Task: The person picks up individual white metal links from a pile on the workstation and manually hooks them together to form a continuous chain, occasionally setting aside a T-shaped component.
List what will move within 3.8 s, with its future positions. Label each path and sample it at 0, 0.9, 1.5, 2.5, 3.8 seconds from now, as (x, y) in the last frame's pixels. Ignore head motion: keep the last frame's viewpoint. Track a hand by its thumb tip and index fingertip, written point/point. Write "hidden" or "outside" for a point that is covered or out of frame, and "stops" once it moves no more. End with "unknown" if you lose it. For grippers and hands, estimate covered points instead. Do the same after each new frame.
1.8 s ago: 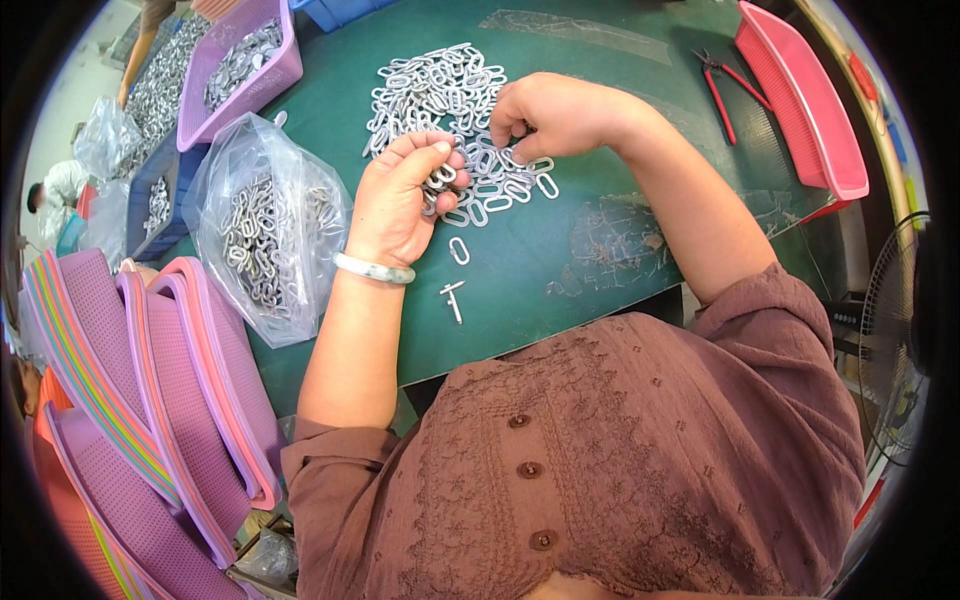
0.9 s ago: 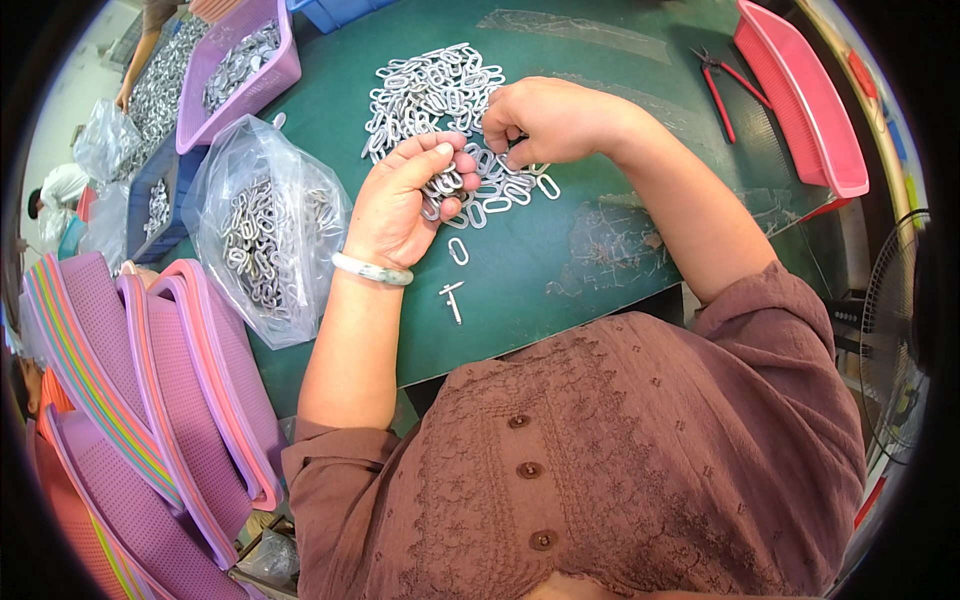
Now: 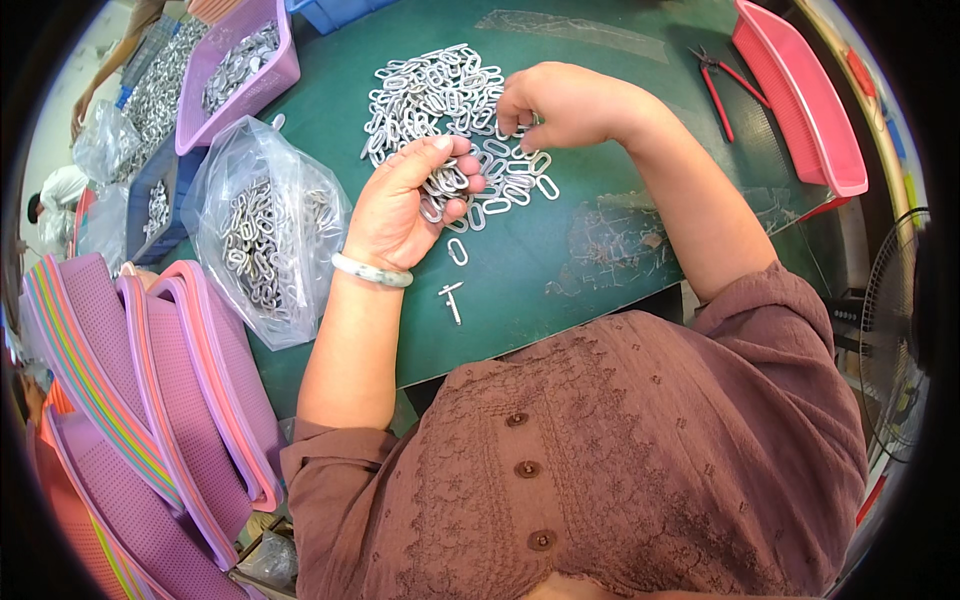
bunch of white metal links: (442, 187) (435, 184) (433, 181) (430, 178) (249, 224)
left hand: (439, 143)/(464, 146) (427, 139)/(449, 141) (428, 137)/(451, 139) (424, 136)/(444, 139) (263, 213)/(254, 201)
right hand: (526, 144)/(513, 128) (514, 151)/(498, 136) (489, 129)/(493, 130) (476, 137)/(480, 129) (491, 196)/(473, 188)

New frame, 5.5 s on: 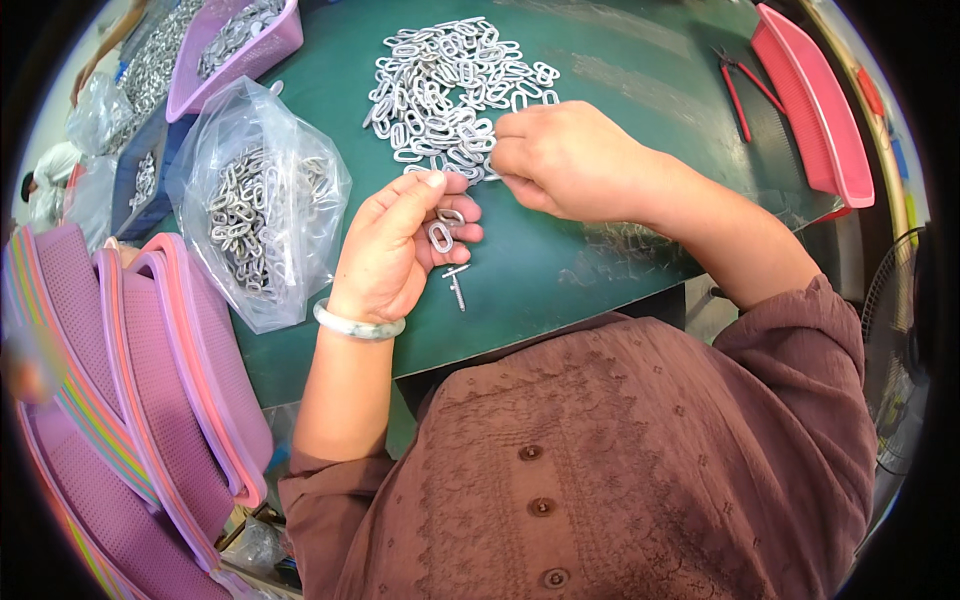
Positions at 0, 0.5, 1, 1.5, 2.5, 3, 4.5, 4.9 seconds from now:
bunch of white metal links: (444, 229) (445, 200) (446, 196) (446, 190) (456, 197) (475, 209) (478, 219) (466, 210)
white oval metal link: hidden hidden hidden hidden (530, 163) (503, 173) hidden hidden
left hand: (431, 176)/(461, 184) (451, 148)/(469, 157) (453, 152)/(475, 155) (434, 133)/(473, 156) (451, 148)/(478, 165) (460, 145)/(502, 170) (493, 171)/(499, 186) (478, 168)/(482, 175)
right hand: (523, 178)/(518, 170) (552, 187)/(560, 172) (550, 196)/(555, 191) (515, 175)/(518, 158) (548, 169)/(548, 151) (521, 167)/(513, 158) (522, 174)/(523, 171) (552, 199)/(549, 183)

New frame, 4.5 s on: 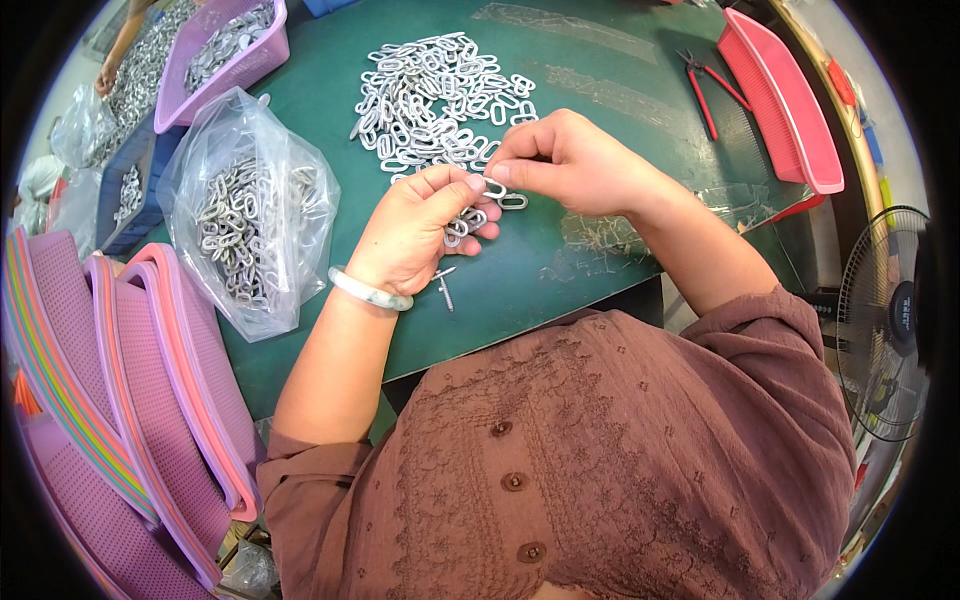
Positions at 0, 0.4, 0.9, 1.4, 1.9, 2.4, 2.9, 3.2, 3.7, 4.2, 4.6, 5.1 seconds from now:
bunch of white metal links: (463, 223) (452, 215) (450, 222) (452, 220) (435, 214) (441, 215) (224, 173) hidden hidden hidden hidden hidden
white oval metal link: hidden hidden (485, 165) (481, 159) (456, 187) hidden hidden hidden hidden hidden hidden hidden
white oval metal link: hidden hidden hidden hidden hidden hidden hidden (362, 291) (360, 293) (411, 243) hidden hidden
left hand: (477, 177)/(482, 192) (463, 175)/(466, 182) (454, 165)/(476, 186) (458, 165)/(479, 179) (440, 164)/(446, 170) (450, 163)/(459, 172) (216, 163)/(222, 166) (238, 179)/(234, 172) (360, 295)/(351, 271) (401, 216)/(410, 212) (487, 154)/(489, 152) (509, 167)/(492, 164)
right hand: (503, 180)/(503, 177) (531, 203)/(528, 189) (504, 156)/(495, 139) (486, 153)/(487, 156) (497, 158)/(492, 152) (482, 157)/(481, 160) (555, 150)/(543, 141) (548, 148)/(539, 139) (537, 145)/(532, 150) (505, 157)/(503, 157) (542, 161)/(546, 148) (560, 170)/(560, 165)

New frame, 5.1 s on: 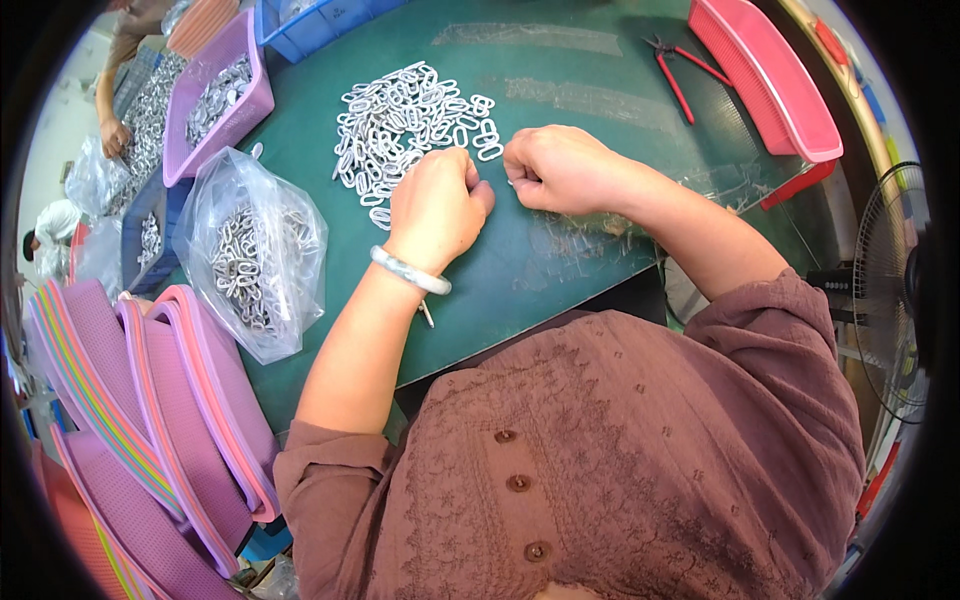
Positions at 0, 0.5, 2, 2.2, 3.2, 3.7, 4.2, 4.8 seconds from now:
bunch of white metal links: hidden (450, 177) (465, 202) (468, 201) hidden hidden hidden hidden
white oval metal link: (511, 180) (455, 153) hidden hidden hidden hidden hidden hidden
left hand: (479, 187)/(462, 186) (440, 149)/(459, 149) (449, 159)/(481, 168) (447, 158)/(483, 165) (333, 173)/(340, 157) (375, 147)/(442, 149) (375, 154)/(438, 155) (380, 158)/(436, 162)
right hand: (529, 182)/(529, 177) (497, 138)/(494, 130) (500, 136)/(498, 128) (494, 133)/(494, 124) (501, 135)/(506, 128) (478, 141)/(477, 127) (468, 137)/(465, 128) (494, 138)/(488, 129)

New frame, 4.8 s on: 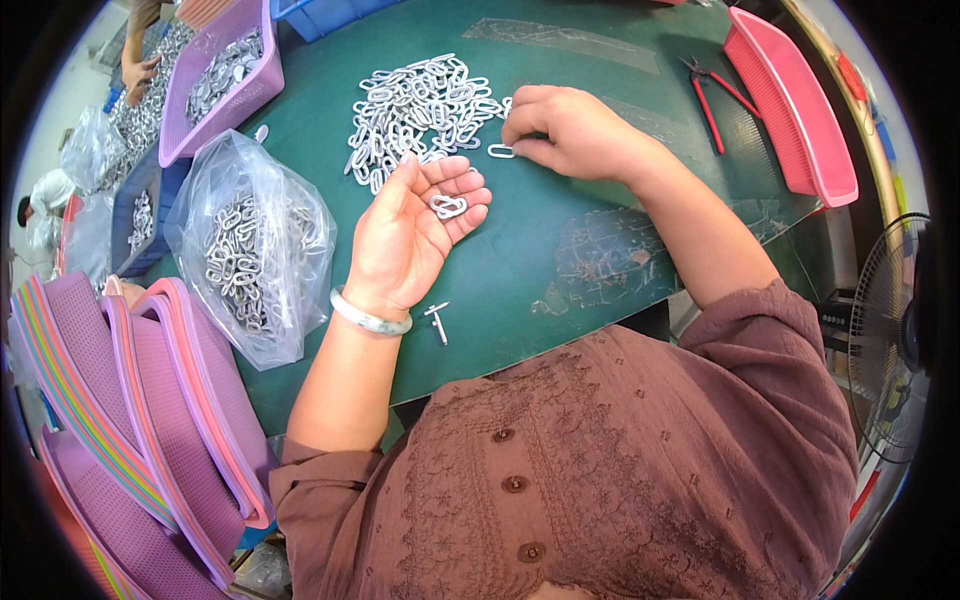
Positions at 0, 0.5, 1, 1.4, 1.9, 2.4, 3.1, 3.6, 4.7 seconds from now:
white oval metal link: (501, 150) (503, 155) (465, 193) (460, 199) hidden hidden hidden hidden hidden
left hand: (402, 156)/(461, 166) (405, 158)/(464, 165) (416, 159)/(471, 166) (425, 170)/(466, 172) (439, 176)/(448, 172) stops
right hand: (523, 146)/(517, 135) (522, 154)/(521, 145) (502, 112)/(495, 98) (500, 138)/(489, 127) (485, 156)/(471, 147) (484, 170)/(472, 159) (484, 181)/(471, 163) stops

